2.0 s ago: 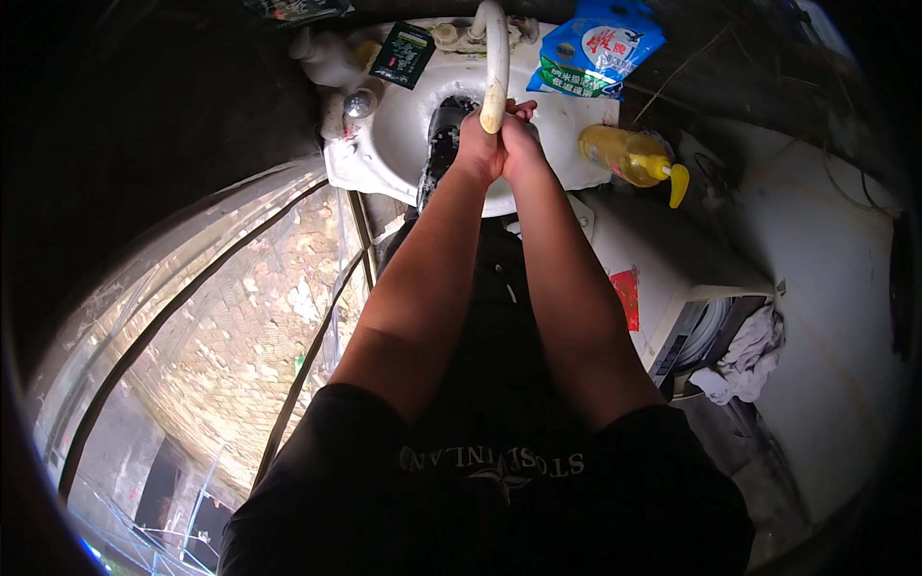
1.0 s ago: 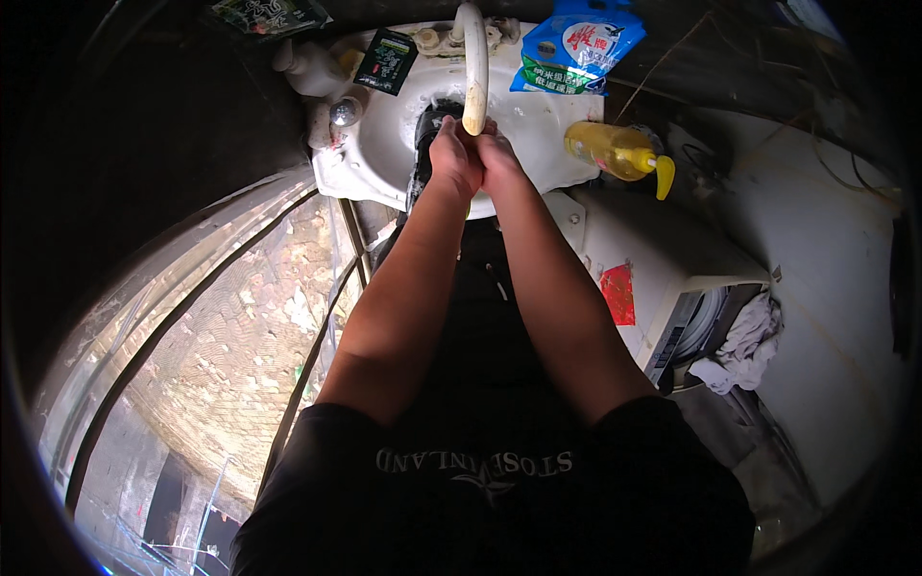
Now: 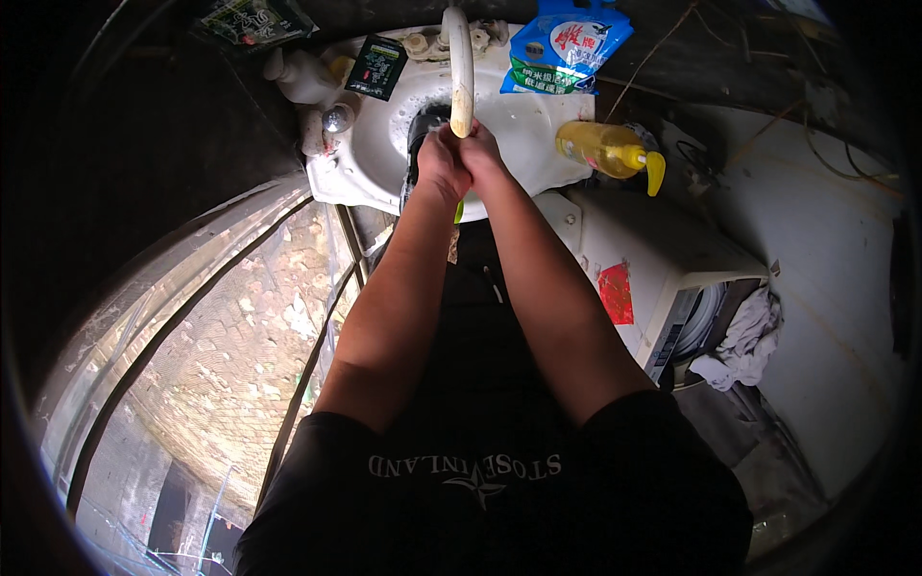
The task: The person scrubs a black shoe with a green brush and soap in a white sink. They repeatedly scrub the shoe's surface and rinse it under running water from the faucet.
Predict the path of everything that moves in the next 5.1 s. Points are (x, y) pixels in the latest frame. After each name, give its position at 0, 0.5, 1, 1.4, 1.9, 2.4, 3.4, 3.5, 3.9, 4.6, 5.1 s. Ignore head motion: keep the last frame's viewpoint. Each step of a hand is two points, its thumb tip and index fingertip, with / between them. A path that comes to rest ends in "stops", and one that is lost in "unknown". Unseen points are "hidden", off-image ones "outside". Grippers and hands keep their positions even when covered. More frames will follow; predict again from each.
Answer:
black slipper shoe: (415, 150) (415, 150) (415, 150) (415, 150) (436, 169) (456, 155) (435, 166) (437, 168) (446, 158) (455, 160) (454, 166)
green scrub brush: (460, 212) (460, 212) (460, 212) (460, 212) (463, 185) (492, 194) (456, 151) (456, 151) (477, 153) (487, 173) (501, 193)
left hand: (443, 125)/(465, 120) (462, 128)/(476, 121) (446, 105)/(453, 99) (471, 127)/(474, 131) (421, 135)/(416, 132) (451, 128)/(442, 133) (417, 113)/(407, 105) (419, 114)/(408, 105) (446, 118)/(455, 117) (454, 117)/(463, 124) (431, 116)/(446, 130)
right hand: (448, 130)/(447, 121) (466, 124)/(462, 135) (449, 97)/(441, 98) (465, 167)/(479, 167) (466, 198)/(469, 196) (487, 193)/(488, 206) (433, 101)/(443, 112) (434, 98)/(445, 108) (475, 104)/(488, 127) (477, 122)/(478, 152) (471, 148)/(477, 168)

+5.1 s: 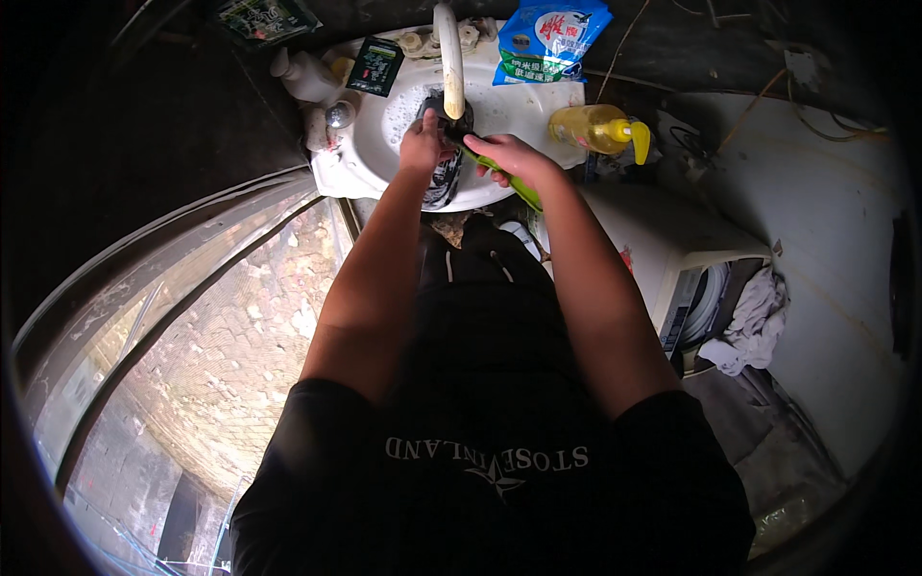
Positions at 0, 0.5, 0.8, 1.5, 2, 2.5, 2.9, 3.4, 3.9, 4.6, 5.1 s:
black slipper shoe: (448, 151) (435, 153) (434, 142) (468, 120) (458, 114) (452, 132) (437, 144) (424, 151) (409, 174) (389, 188) (390, 188)
green scrub brush: (491, 167) (467, 153) (469, 147) (486, 137) (486, 123) (490, 180) (470, 186) (433, 190) (417, 184) (401, 196) (401, 197)
left hand: (426, 111)/(441, 125) (450, 209)/(400, 160) (446, 191)/(399, 139) (457, 109)/(441, 103) (436, 93)/(432, 98) (441, 141)/(423, 123) (431, 156)/(411, 139) (424, 160)/(400, 155) (417, 202)/(383, 178) (402, 211)/(367, 191) (405, 208)/(368, 190)
right hand: (465, 138)/(473, 158) (470, 165)/(472, 141) (475, 163)/(474, 141) (482, 142)/(478, 131) (484, 129)/(481, 123) (462, 156)/(466, 157) (442, 164)/(450, 163) (425, 166)/(429, 183) (464, 134)/(463, 139) (457, 132)/(452, 121) (457, 128)/(456, 119)

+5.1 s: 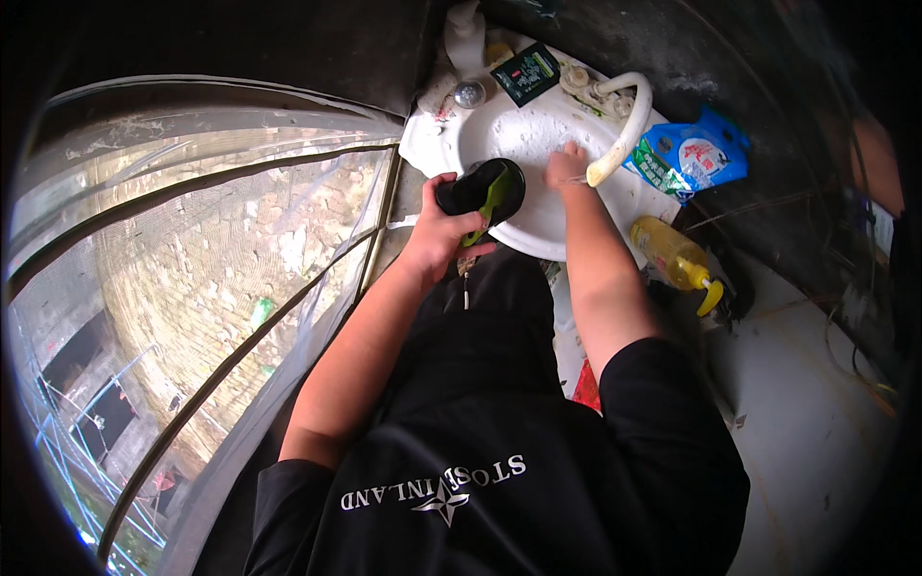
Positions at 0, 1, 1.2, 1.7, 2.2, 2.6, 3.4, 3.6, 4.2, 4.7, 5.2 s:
black slipper shoe: (480, 192) (576, 185) (582, 179) (577, 173) (585, 166) (577, 177) (540, 190) (541, 205) (512, 194) (518, 203) (515, 194)
green scrub brush: (487, 207) (559, 230) (580, 228) (583, 231) (572, 224) (586, 221) (584, 196) (571, 201) (551, 194) (559, 200) (569, 205)
left hand: (486, 221)/(457, 178) (580, 194)/(569, 153) (593, 162)/(582, 144) (580, 140)/(577, 143) (600, 177)/(585, 163) (572, 177)/(574, 146) (504, 200)/(537, 169) (506, 213)/(546, 207) (489, 237)/(495, 166) (505, 207)/(504, 178) (491, 190)/(500, 168)
right hand: (551, 169)/(554, 159) (561, 217)/(555, 217) (580, 209)/(570, 215) (588, 205)/(576, 210) (578, 200)/(565, 207) (587, 225)/(577, 217) (587, 209)/(583, 200) (578, 215)/(572, 204) (557, 214)/(554, 203) (566, 222)/(564, 207) (561, 221)/(560, 207)

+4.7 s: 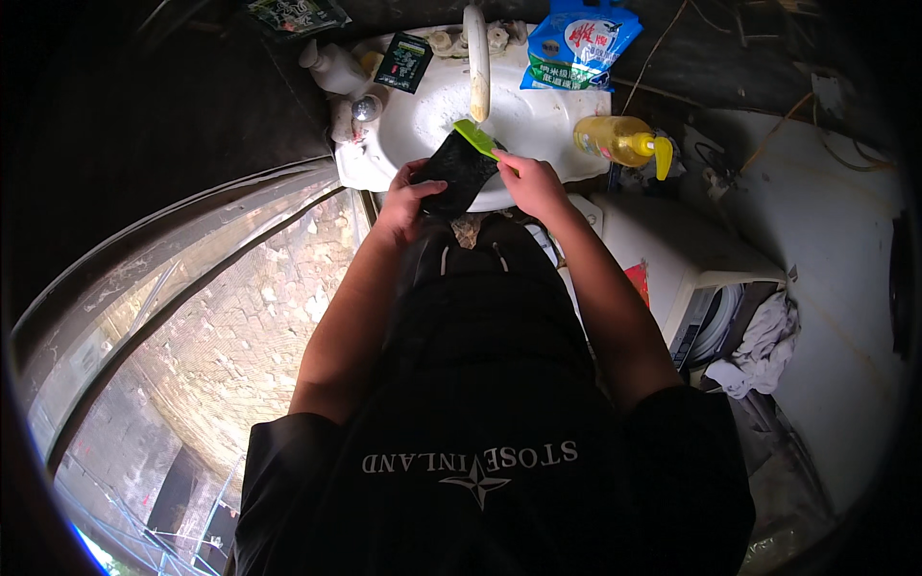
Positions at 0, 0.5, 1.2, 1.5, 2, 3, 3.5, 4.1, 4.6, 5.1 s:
black slipper shoe: (455, 174) (453, 168) (446, 173) (451, 172) (456, 172) (466, 127) (490, 123) (480, 131) (476, 131) (461, 140)
green scrub brush: (491, 151) (504, 151) (484, 158) (491, 155) (490, 163) (501, 151) (523, 141) (513, 151) (506, 140) (490, 141)
left hand: (443, 184)/(434, 161) (428, 177)/(430, 154) (422, 183)/(423, 160) (435, 192)/(424, 171) (445, 191)/(432, 169) (452, 103)/(437, 95) (488, 95)/(477, 92) (479, 100)/(469, 90) (482, 118)/(470, 101) (467, 136)/(450, 115)
right hand: (507, 167)/(500, 155) (504, 168)/(498, 156) (496, 174)/(492, 168) (496, 172)/(496, 169) (495, 188)/(499, 174) (505, 160)/(499, 146) (526, 154)/(523, 139) (516, 158)/(513, 145) (516, 163)/(510, 148) (489, 154)/(485, 149)

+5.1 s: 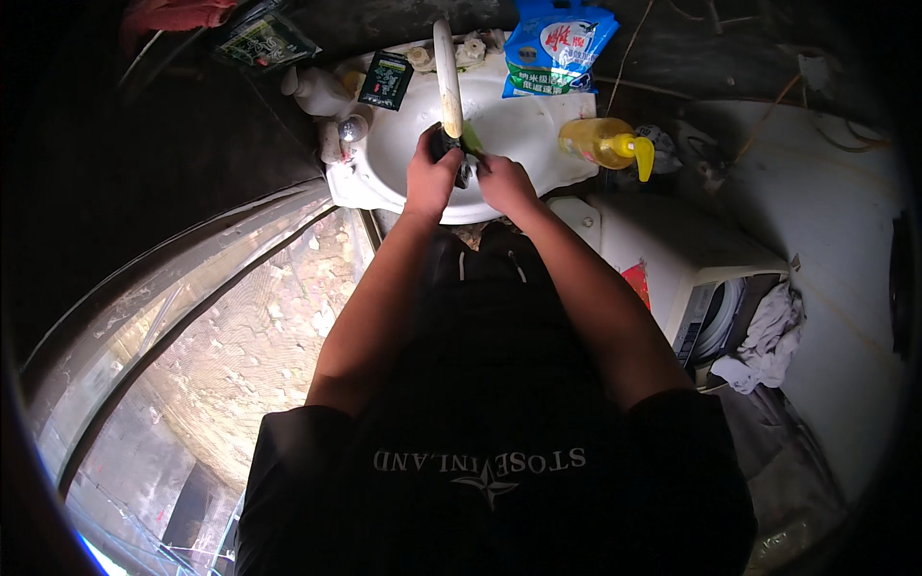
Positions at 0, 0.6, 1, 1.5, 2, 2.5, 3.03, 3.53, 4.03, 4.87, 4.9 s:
black slipper shoe: (448, 153) (430, 163) (454, 156) (460, 151) (470, 137) (462, 158) (448, 189) (440, 188) (445, 183) stops
green scrub brush: (477, 151) (474, 160) (493, 172) (490, 166) (517, 150) (504, 153) (494, 162) (496, 165) (462, 162) (470, 172) (472, 170)
left hand: (452, 148)/(436, 129) (415, 168)/(412, 141) (420, 135)/(424, 128) (448, 123)/(448, 117) (484, 148)/(482, 143) (452, 193)/(460, 166) (420, 239)/(450, 212) (417, 242)/(440, 214) (444, 243)/(463, 211) (449, 222)/(448, 216) (450, 222)/(449, 216)
right hand: (476, 165)/(473, 159) (476, 172)/(472, 165) (498, 189)/(494, 170) (498, 183)/(496, 169) (524, 173)/(520, 154) (522, 177)/(513, 155) (504, 178)/(494, 167) (509, 174)/(501, 166) (468, 180)/(467, 166) (466, 202)/(473, 195) (468, 196)/(475, 189)

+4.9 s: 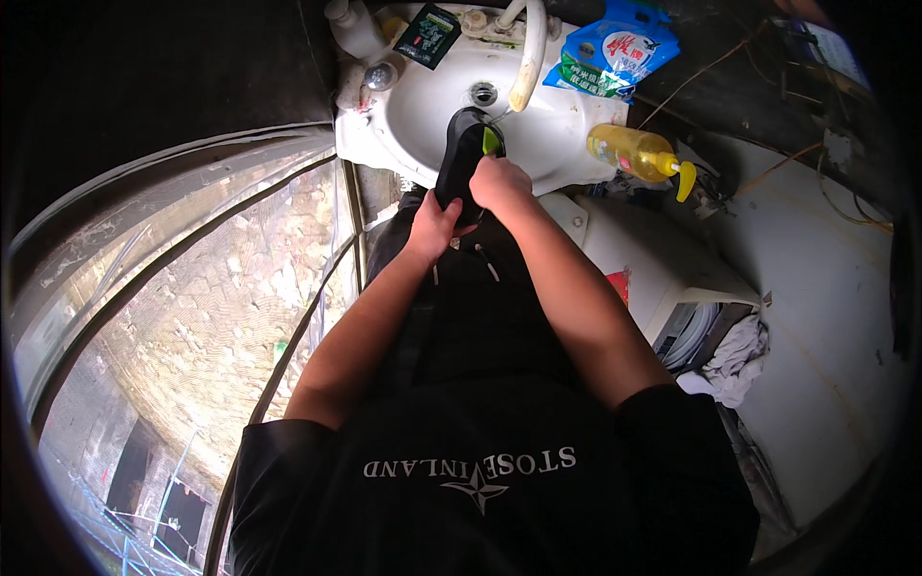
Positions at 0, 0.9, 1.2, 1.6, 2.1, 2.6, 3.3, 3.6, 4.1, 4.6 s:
black slipper shoe: (465, 157) (484, 132) (500, 118) (506, 117) (499, 133) (462, 137) (451, 146) (459, 135) (453, 149) (437, 162)
green scrub brush: (491, 148) (496, 151) (525, 157) (548, 154) (540, 121) (506, 119) (491, 120) (439, 135) (432, 163) (424, 181)
left hand: (461, 198)/(457, 191) (480, 142)/(468, 124) (487, 89)/(469, 82) (502, 104)/(489, 91) (477, 146)/(482, 120) (434, 148)/(448, 131) (424, 158)/(436, 140) (421, 138)/(437, 139) (438, 165)/(434, 164) (431, 178)/(430, 179)
right hand: (483, 174)/(489, 168) (499, 164)/(495, 152) (533, 174)/(520, 152) (561, 175)/(552, 150) (539, 143)/(533, 123) (522, 144)/(513, 124) (501, 152)/(494, 126) (444, 159)/(458, 150) (491, 120)/(489, 117) (494, 117)/(493, 105)

